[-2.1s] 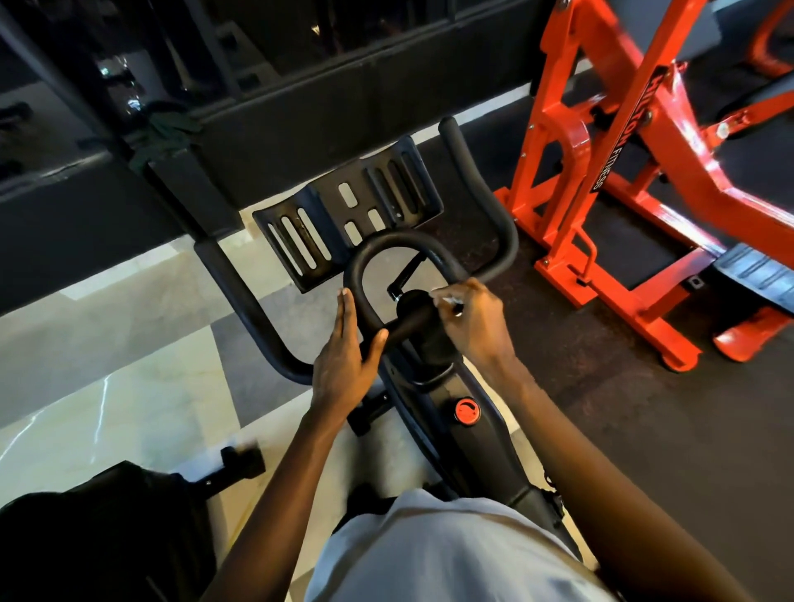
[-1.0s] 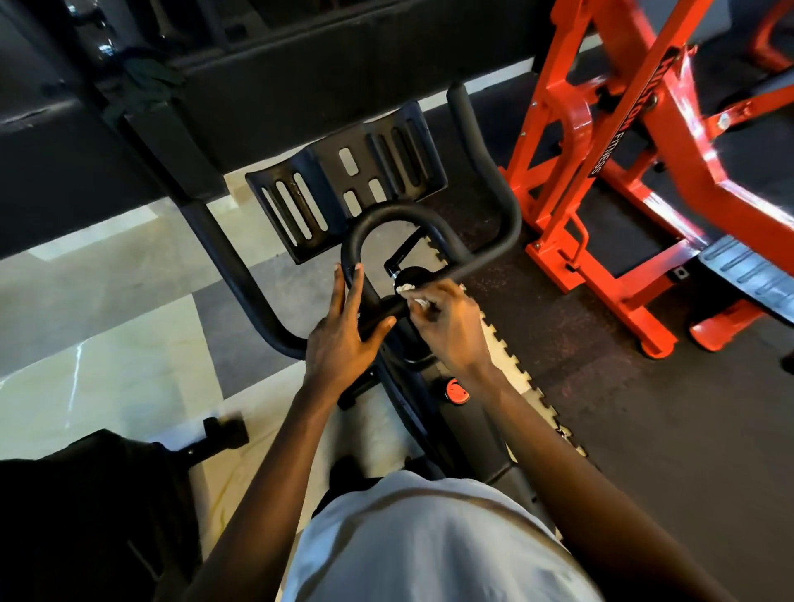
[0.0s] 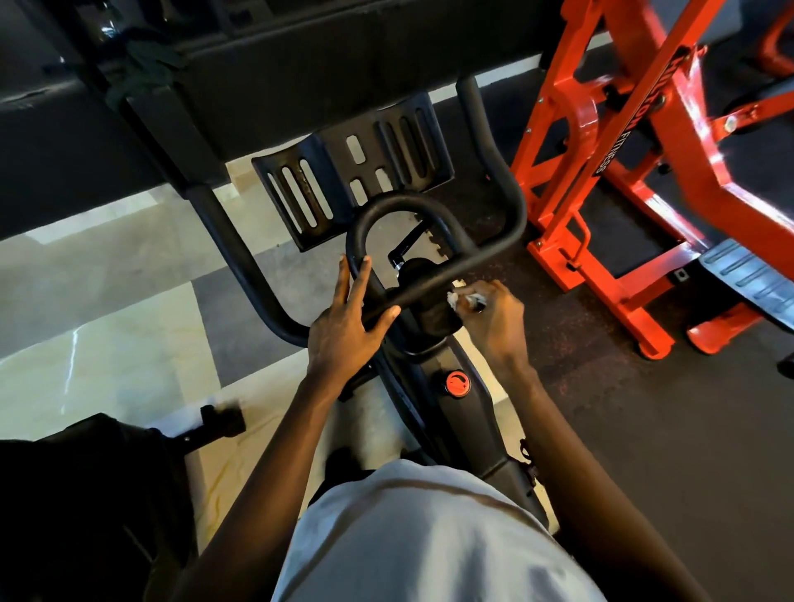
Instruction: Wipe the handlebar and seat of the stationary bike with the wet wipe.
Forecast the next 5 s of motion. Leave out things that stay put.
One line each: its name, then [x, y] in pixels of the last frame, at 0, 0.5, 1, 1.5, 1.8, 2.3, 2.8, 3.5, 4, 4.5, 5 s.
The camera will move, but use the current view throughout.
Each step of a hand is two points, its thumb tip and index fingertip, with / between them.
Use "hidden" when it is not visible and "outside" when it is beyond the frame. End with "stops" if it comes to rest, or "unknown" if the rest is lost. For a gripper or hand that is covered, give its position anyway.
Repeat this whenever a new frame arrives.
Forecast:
small white wet wipe: [458, 299] [426, 260] [482, 248] [505, 237] [515, 222] [513, 194] [512, 191] [483, 150] [483, 133] [482, 111] [471, 90]
left hand: [396, 310]/[364, 259] [396, 308]/[371, 261] [448, 283]/[448, 252] [470, 267]/[464, 228] [481, 260]/[477, 228] [497, 252]/[486, 232] [504, 246]/[499, 220] stops
right hand: [461, 301]/[457, 292] [431, 263]/[419, 264] [491, 270]/[479, 244] [499, 255]/[495, 237] [526, 240]/[517, 222] [527, 201]/[516, 191] [529, 198]/[518, 190] [494, 154]/[485, 147] [496, 141]/[489, 135] [489, 120]/[483, 115] [480, 99]/[476, 93]

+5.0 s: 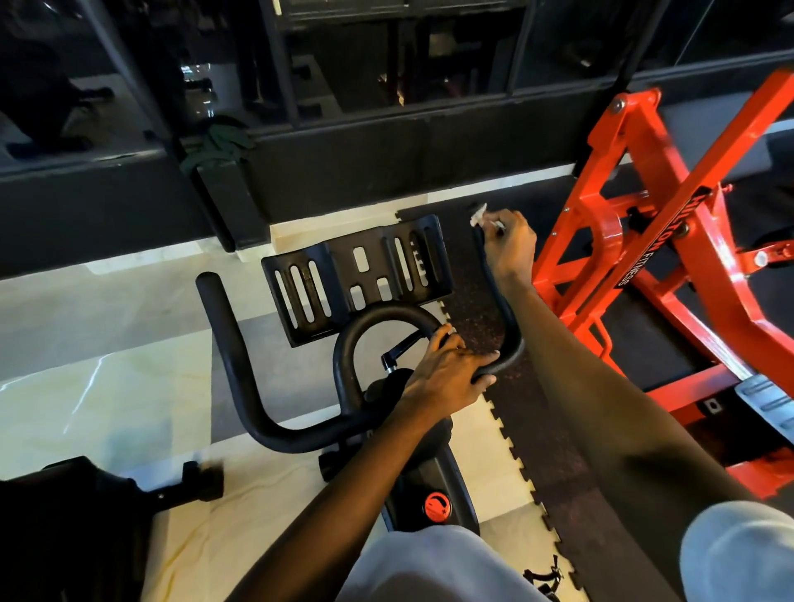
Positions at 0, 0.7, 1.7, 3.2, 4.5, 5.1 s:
small white wet wipe: [479, 217] [425, 240] [295, 279] [302, 277] [302, 330] [340, 259]
left hand: [493, 374]/[494, 346] [376, 312]/[386, 297] [259, 258]/[269, 250] [257, 258]/[267, 254] [261, 263]/[270, 252] [305, 261]/[313, 239]
right hand: [487, 226]/[484, 221] [424, 252]/[426, 243] [307, 291]/[297, 278] [306, 304]/[301, 293] [298, 332]/[293, 325] [352, 270]/[348, 256]

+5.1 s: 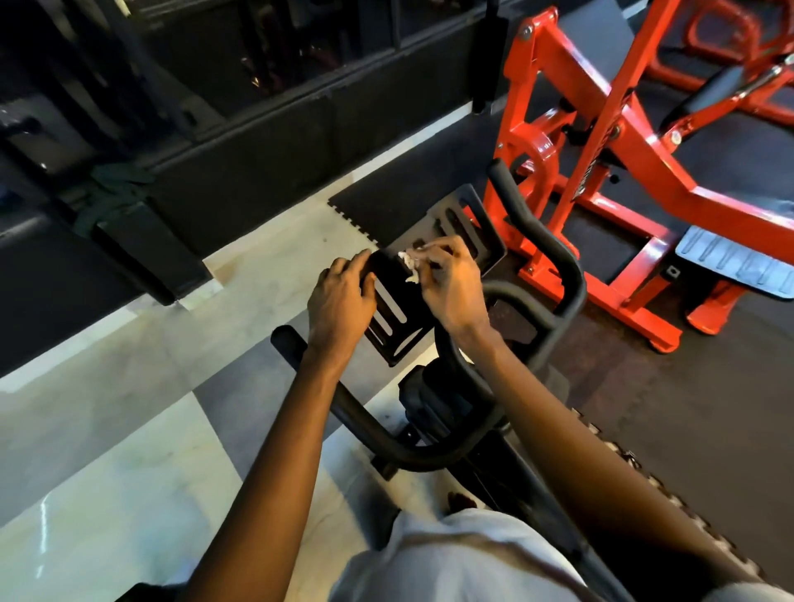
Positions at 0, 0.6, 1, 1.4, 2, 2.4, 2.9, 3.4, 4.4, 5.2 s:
small white wet wipe: [408, 261] [417, 255] [416, 272] [421, 253] [441, 277] [443, 273] [439, 219] [469, 270] [441, 221] [482, 267]
left hand: [369, 276]/[363, 251] [380, 270]/[362, 251] [378, 270]/[361, 250] [375, 264]/[365, 243] [399, 257]/[384, 234] [398, 253]/[385, 232] [433, 235]/[420, 211] [434, 232]/[415, 214] [435, 233]/[416, 212] [436, 239]/[414, 207]
right hand: [426, 267]/[415, 255] [425, 257]/[417, 248] [433, 285]/[425, 280] [430, 252]/[422, 249] [449, 288]/[444, 283] [457, 276]/[452, 268] [452, 228]/[441, 223] [479, 272]/[474, 273] [452, 222]/[445, 215] [486, 261]/[483, 260]

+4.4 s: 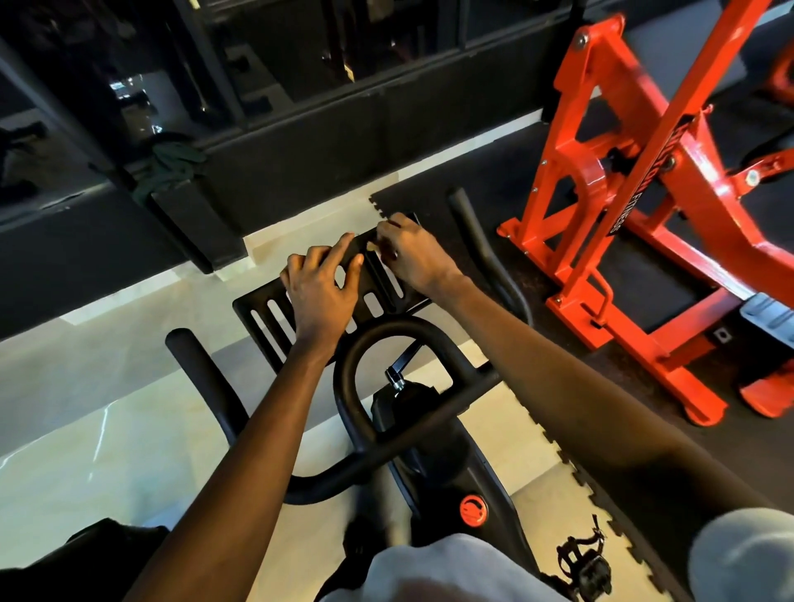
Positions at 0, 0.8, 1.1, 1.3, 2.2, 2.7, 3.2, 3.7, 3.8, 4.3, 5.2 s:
small white wet wipe: [373, 247] [417, 302] [413, 301] [404, 304] [440, 329] [575, 466] outside outside outside outside outside
left hand: [356, 260]/[343, 235] [358, 266]/[343, 229] [359, 269]/[344, 230] [358, 272]/[346, 231] [365, 325]/[375, 313] [419, 334]/[437, 318] [621, 554]/[674, 547] outside outside outside outside
right hand: [385, 250]/[379, 242] [421, 296]/[419, 294] [413, 300]/[413, 298] [404, 309]/[408, 309] [451, 353]/[446, 353] [578, 491]/[579, 485] outside outside outside outside outside

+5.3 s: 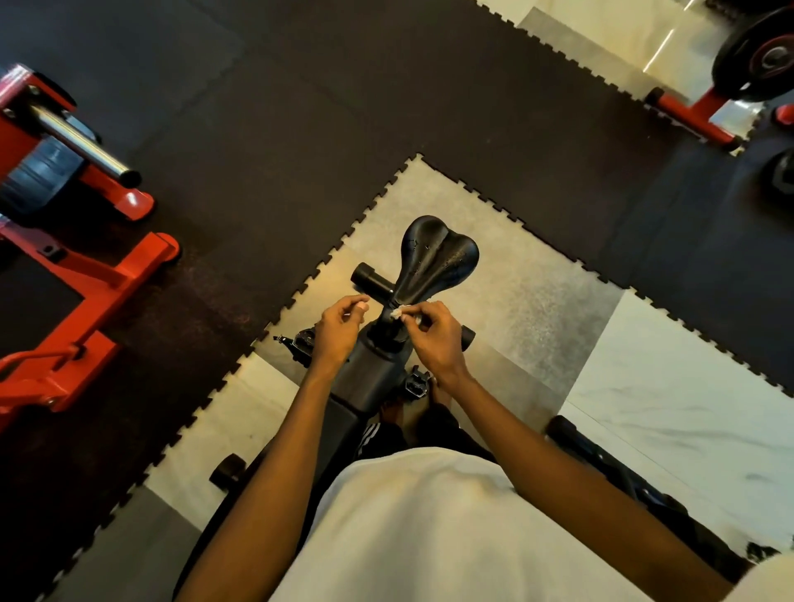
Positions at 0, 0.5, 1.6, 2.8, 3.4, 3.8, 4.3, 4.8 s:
small white wet wipe: [399, 313] [405, 321] [441, 271] [440, 238] [437, 235] [436, 232] [434, 230] hidden
left hand: [361, 304]/[369, 298] [387, 305]/[390, 292] [415, 298]/[408, 282] [402, 304]/[383, 300] [399, 307]/[385, 301] [403, 306]/[388, 303] [402, 307]/[386, 300] [348, 343]/[349, 337]
right hand: [405, 317]/[402, 311] [404, 324]/[407, 323] [448, 280]/[447, 277] [449, 239]/[443, 237] [426, 279]/[422, 270] [449, 232]/[444, 232] [439, 245]/[431, 235] [413, 279]/[399, 271]

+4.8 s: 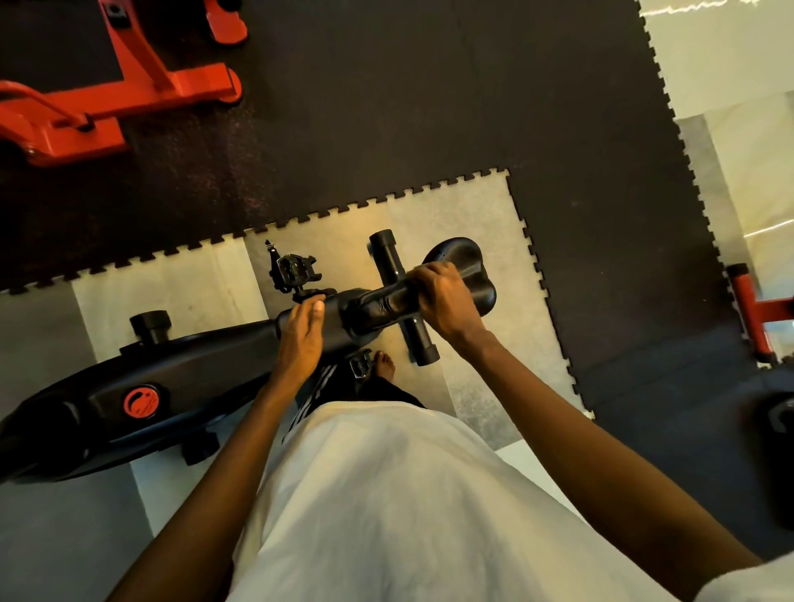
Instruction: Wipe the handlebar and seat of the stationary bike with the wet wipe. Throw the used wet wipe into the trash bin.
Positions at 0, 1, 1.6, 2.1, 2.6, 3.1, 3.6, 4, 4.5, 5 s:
small white wet wipe: hidden hidden [473, 258] [495, 302] [601, 368] outside outside outside outside outside
left hand: [319, 305]/[326, 299] [407, 296]/[396, 286] [424, 294]/[421, 268] [433, 288]/[423, 260] [489, 262]/[488, 240] outside outside outside outside outside
right hand: [417, 291]/[411, 274] [435, 258]/[429, 241] [478, 261]/[476, 253] [498, 307]/[494, 303] [618, 366]/[602, 352] outside outside outside outside outside

